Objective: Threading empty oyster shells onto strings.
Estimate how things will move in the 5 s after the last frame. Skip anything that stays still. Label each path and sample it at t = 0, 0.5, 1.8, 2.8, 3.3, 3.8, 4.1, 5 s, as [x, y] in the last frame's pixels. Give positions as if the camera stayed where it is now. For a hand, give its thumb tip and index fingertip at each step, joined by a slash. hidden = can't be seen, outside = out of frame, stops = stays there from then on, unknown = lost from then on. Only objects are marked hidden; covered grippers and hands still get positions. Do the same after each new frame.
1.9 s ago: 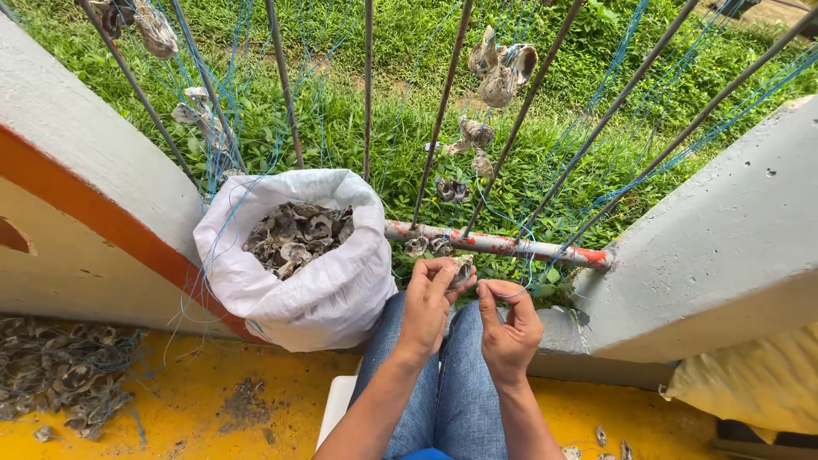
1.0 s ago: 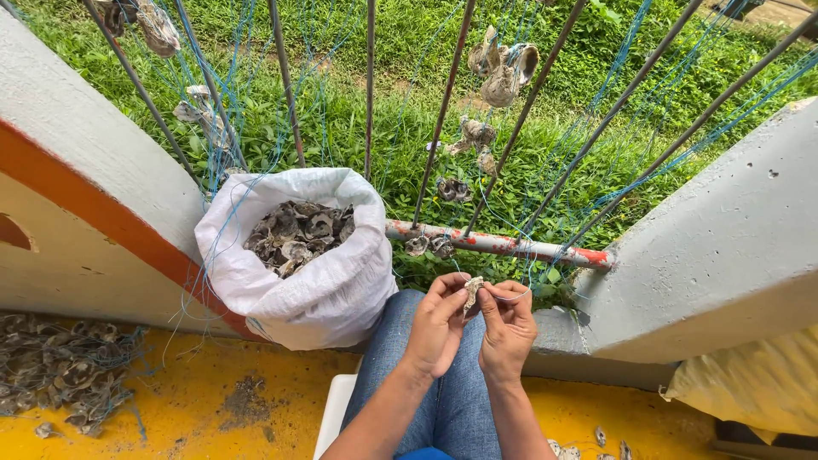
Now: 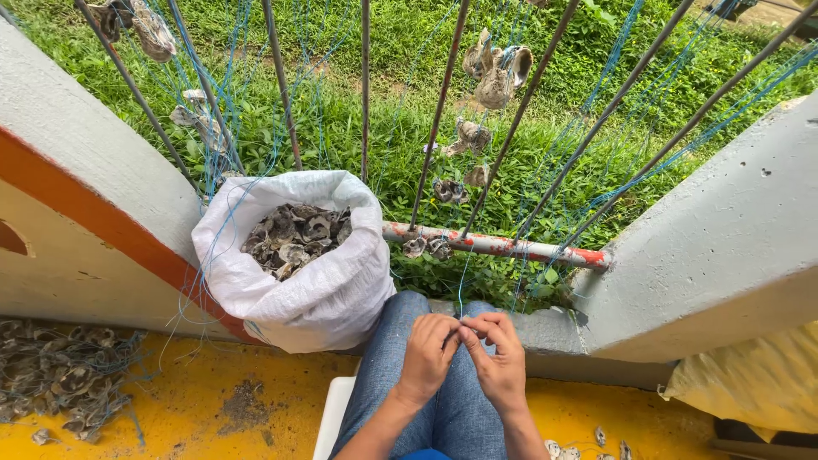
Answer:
small pale oyster shell: [456, 295] [456, 275] hidden hidden hidden [476, 264] [488, 269] [485, 268]
blue string with shells: [460, 296] [478, 326] [492, 274] [471, 240] [481, 253] [483, 290] [481, 305] [477, 301]
left hand: [465, 336]/[460, 330] [481, 299]/[482, 283] [471, 266]/[471, 258] [463, 262]/[465, 259] [473, 275]/[471, 268] [472, 271]/[470, 262] [480, 277]/[483, 263] [480, 274]/[479, 263]
right hand: [465, 335]/[466, 320] [521, 342]/[516, 335] [514, 298]/[508, 291] [466, 252]/[464, 255] [492, 265]/[487, 256] [490, 334]/[485, 332] [497, 329]/[488, 336] [487, 328]/[477, 338]

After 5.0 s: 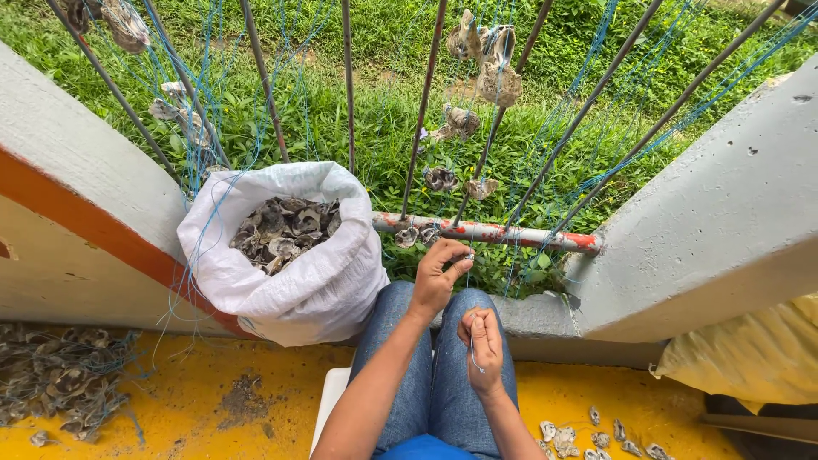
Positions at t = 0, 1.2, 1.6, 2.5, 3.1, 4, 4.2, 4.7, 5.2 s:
small pale oyster shell: [467, 258] [463, 240] stops
grey and white oyster shell: hidden hidden hidden [397, 241] [450, 278] [450, 283] [453, 281] [451, 284] [453, 290]
blue string with shells: [469, 291] [434, 312] [465, 295] [483, 280] [473, 272] [493, 277] [492, 276] [491, 278] [490, 283]
left hand: [471, 264]/[470, 254] [434, 279]/[430, 284] [309, 227]/[312, 223] [387, 250]/[380, 245] [441, 285]/[454, 271] [427, 275]/[454, 269] [432, 278]/[454, 266] [430, 277]/[455, 261] [435, 284]/[448, 274]
right hand: [480, 318]/[470, 328] [441, 365]/[439, 365] [452, 353]/[453, 352] [472, 322]/[474, 313] [487, 276]/[486, 271] [473, 282]/[484, 280] [469, 283]/[480, 279] [466, 289]/[476, 285] [469, 296]/[478, 291]

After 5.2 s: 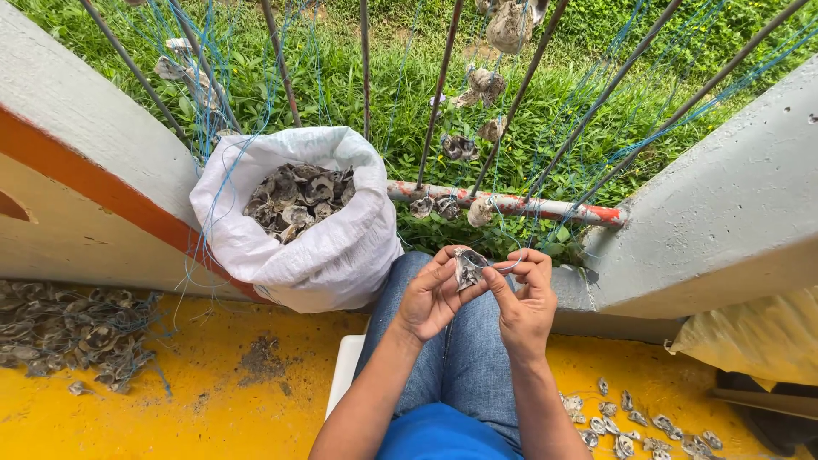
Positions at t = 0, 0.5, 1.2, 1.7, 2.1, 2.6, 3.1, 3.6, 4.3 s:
grey and white oyster shell: [469, 267] [475, 275] [453, 307] [455, 286] [465, 308] [463, 297] [468, 310] stops
blue string with shells: [509, 262] [503, 267] [480, 249] [468, 241] [451, 250] [462, 250] [458, 248] [435, 242] [464, 249]
left hand: [450, 261]/[463, 251] [463, 270]/[474, 258] [453, 295]/[455, 287] [449, 268]/[449, 266] [462, 281]/[460, 272] [461, 280]/[461, 279] [460, 277]/[463, 285] [448, 272]/[445, 276] [452, 295]/[459, 284]
right hand: [485, 275]/[495, 269] [486, 280]/[493, 274] [475, 296]/[475, 293] [477, 270]/[475, 260] [474, 287]/[471, 280] [475, 283]/[474, 277] [471, 294]/[470, 285] [479, 297]/[483, 294] [466, 296]/[464, 288]

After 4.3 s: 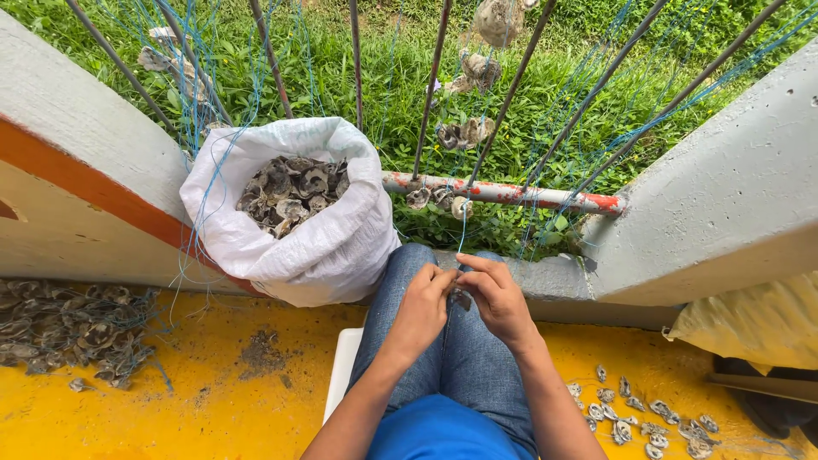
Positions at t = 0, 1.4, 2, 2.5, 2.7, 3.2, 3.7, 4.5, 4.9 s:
grey and white oyster shell: [461, 298] [455, 304] [452, 285] [445, 294] [453, 301] [465, 293] [457, 295] [466, 307] [471, 312]
blue string with shells: [460, 239] [452, 247] [477, 245] [466, 245] [463, 246] [481, 243] [473, 289] [478, 300] [492, 253]
left hand: [449, 286]/[456, 275] [444, 276]/[448, 276] [446, 281]/[447, 270] [441, 282]/[445, 271] [438, 282]/[448, 272] [450, 277]/[446, 275] [447, 279]/[444, 274] [463, 317]/[467, 315] [459, 304]/[459, 285]
right hand: [463, 287]/[461, 279] [476, 289]/[478, 275] [460, 282]/[462, 269] [455, 280]/[456, 273] [460, 278]/[456, 278] [466, 279]/[470, 272] [482, 299]/[494, 292] [476, 301]/[492, 300] [470, 289]/[478, 286]

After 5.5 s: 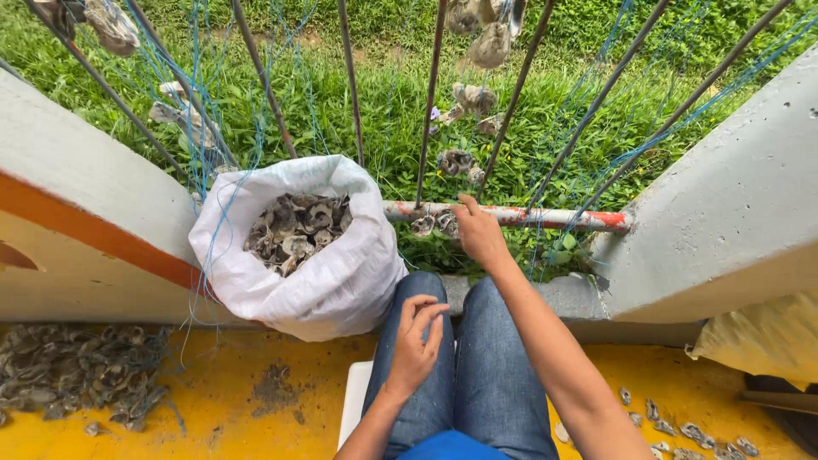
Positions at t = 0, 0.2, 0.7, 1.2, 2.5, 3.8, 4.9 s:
grey and white oyster shell: [470, 247] [467, 211] hidden hidden hidden hidden hidden
blue string with shells: [468, 194] [478, 181] hidden hidden hidden hidden hidden
thin blue string: hidden hidden hidden [559, 31] [488, 186] [531, 58] [499, 268]
left hand: [440, 315]/[445, 302] [436, 218]/[438, 196] outside [593, 198]/[597, 197] [483, 215]/[498, 208] [317, 385]/[320, 377] [319, 217]/[338, 196]
right hand: [461, 220]/[454, 207] [499, 110]/[501, 99] outside outside unknown

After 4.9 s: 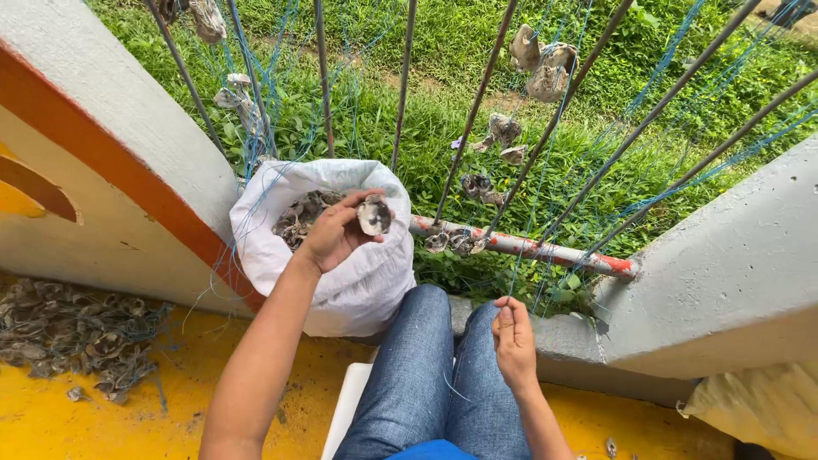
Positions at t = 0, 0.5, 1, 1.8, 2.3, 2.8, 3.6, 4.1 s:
round cupped oyster shell: [373, 216] [468, 327] [407, 271] [475, 318] [474, 317] [476, 320] [478, 324] [474, 328]
thin blue string: [514, 281] [480, 298] [449, 316] [512, 280] [515, 289] [510, 286] [498, 285] [515, 285]
left hand: [362, 207]/[381, 192] [486, 326]/[484, 322] [421, 263]/[422, 262] [476, 313]/[481, 302] [478, 315]/[482, 304] [481, 318]/[485, 306] [483, 321]/[487, 307] [481, 325]/[487, 316]
right hand: [504, 311]/[494, 306] [459, 386]/[453, 382] [534, 390]/[526, 395] [509, 303]/[502, 298] [503, 311]/[493, 308] [504, 311]/[494, 306] [502, 317]/[491, 313] [514, 318]/[499, 314]

